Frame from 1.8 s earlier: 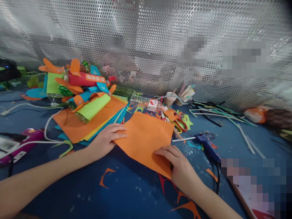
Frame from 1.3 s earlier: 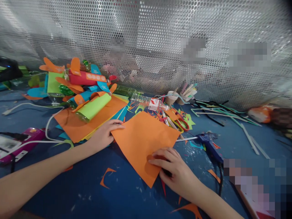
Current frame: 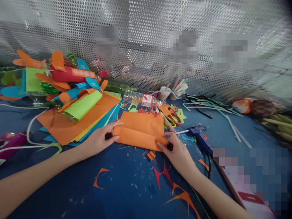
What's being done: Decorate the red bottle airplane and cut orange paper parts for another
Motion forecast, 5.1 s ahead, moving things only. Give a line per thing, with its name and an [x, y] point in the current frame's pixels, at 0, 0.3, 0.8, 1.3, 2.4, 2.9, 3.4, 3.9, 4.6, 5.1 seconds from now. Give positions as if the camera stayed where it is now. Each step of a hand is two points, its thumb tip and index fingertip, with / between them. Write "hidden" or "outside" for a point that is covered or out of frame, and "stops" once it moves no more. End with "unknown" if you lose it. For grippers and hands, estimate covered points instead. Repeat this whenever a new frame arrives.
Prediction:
left hand: [118, 136]/[122, 123] [118, 137]/[123, 136] [118, 138]/[124, 137] [118, 139]/[124, 138] [117, 134]/[122, 124] [118, 138]/[120, 128] [119, 137]/[120, 129] [119, 136]/[120, 129] [120, 137]/[121, 129] [120, 139]/[122, 130]
right hand: [161, 142]/[163, 139] [160, 143]/[162, 141] [160, 143]/[161, 144] [161, 143]/[161, 144] [162, 145]/[161, 143] [162, 145]/[161, 144] [161, 141]/[162, 138] [159, 146]/[165, 146] [159, 145]/[164, 143] [158, 145]/[163, 143]

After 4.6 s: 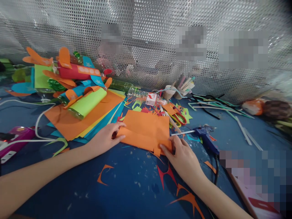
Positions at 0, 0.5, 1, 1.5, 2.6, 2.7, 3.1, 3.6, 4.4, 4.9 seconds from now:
left hand: [124, 135]/[125, 127] [124, 136]/[126, 128] [125, 141]/[131, 142] [123, 151]/[134, 147] [129, 160]/[141, 147] [128, 161]/[141, 148] [127, 155]/[131, 148] [121, 139]/[111, 146] [125, 141]/[128, 123] [122, 140]/[126, 138]
right hand: [163, 144]/[168, 142] [163, 144]/[168, 143] [163, 144]/[167, 141] [163, 145]/[166, 148] [152, 157]/[149, 153] [156, 153]/[155, 158] [168, 151]/[168, 164] [168, 152]/[169, 164] [159, 149]/[158, 137] [164, 154]/[158, 156]

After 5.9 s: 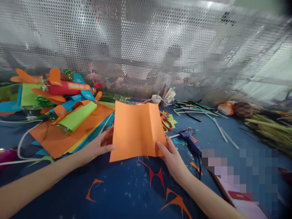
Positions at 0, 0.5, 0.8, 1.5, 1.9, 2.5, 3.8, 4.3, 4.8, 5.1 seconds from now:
orange paper sheet: [137, 131] [142, 124] [143, 121] [146, 121] [143, 123] [137, 123] [170, 140] [170, 123] [150, 126] [148, 121]
clear plastic bottle with red and white label: hidden hidden hidden hidden hidden hidden [135, 104] [128, 123] hidden hidden
left hand: [116, 144]/[121, 126] [122, 128]/[120, 116] [123, 126]/[122, 115] [129, 137]/[131, 125] [131, 144]/[135, 139] [130, 141]/[133, 129] [128, 114]/[126, 103] [125, 109]/[135, 115] [128, 114]/[134, 116] [127, 113]/[134, 114]
right hand: [158, 140]/[159, 134] [161, 138]/[161, 136] [163, 137]/[163, 138] [165, 137]/[165, 135] [160, 140]/[161, 138] [159, 141]/[158, 138] [160, 162]/[153, 159] [152, 155]/[147, 152] [152, 150]/[152, 142] [156, 145]/[153, 139]

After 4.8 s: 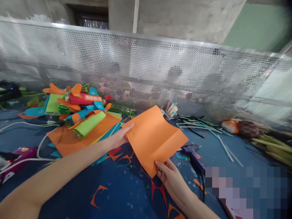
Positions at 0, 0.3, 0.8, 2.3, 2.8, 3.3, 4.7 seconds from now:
orange paper sheet: [153, 137] [152, 133] [158, 137] hidden [124, 123] [143, 128] [148, 120]
left hand: [134, 125]/[140, 127] [133, 124]/[139, 125] [137, 131]/[145, 134] unknown
right hand: [155, 160]/[155, 153] [159, 155]/[156, 150] [158, 155]/[155, 150] [153, 156]/[155, 139] [155, 130]/[159, 124] [170, 130]/[174, 129] [166, 129]/[164, 130]

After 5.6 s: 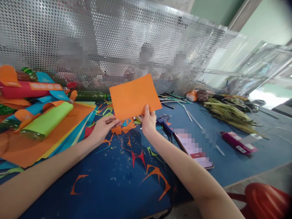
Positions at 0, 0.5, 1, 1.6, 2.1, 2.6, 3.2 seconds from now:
orange paper sheet: [135, 98] [105, 99] [113, 92] [113, 108] [113, 109] [107, 108] [107, 107]
scissors with red and yellow handles: [135, 114] [135, 114] [135, 114] [135, 114] [135, 114] [133, 110] [112, 109]
left hand: [119, 120]/[117, 118] [121, 123]/[117, 108] [119, 117]/[120, 108] [108, 114]/[108, 110] [104, 113]/[104, 110] [101, 111]/[101, 108] [101, 110]/[101, 107]
right hand: [148, 105]/[145, 104] [124, 126]/[115, 111] [136, 106]/[133, 107] [142, 118]/[139, 116] [139, 120]/[143, 117] [140, 111]/[140, 110] [135, 114]/[137, 114]

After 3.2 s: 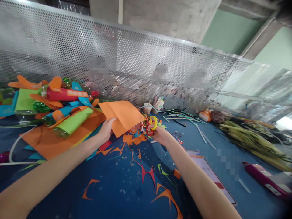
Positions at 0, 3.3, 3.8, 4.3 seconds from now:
orange paper sheet: [122, 116] [118, 109] stops
scissors with red and yellow handles: [150, 124] [121, 142] stops
left hand: [117, 119]/[117, 115] [116, 108]/[117, 102] stops
right hand: [148, 127]/[149, 127] [132, 134]/[136, 146] stops

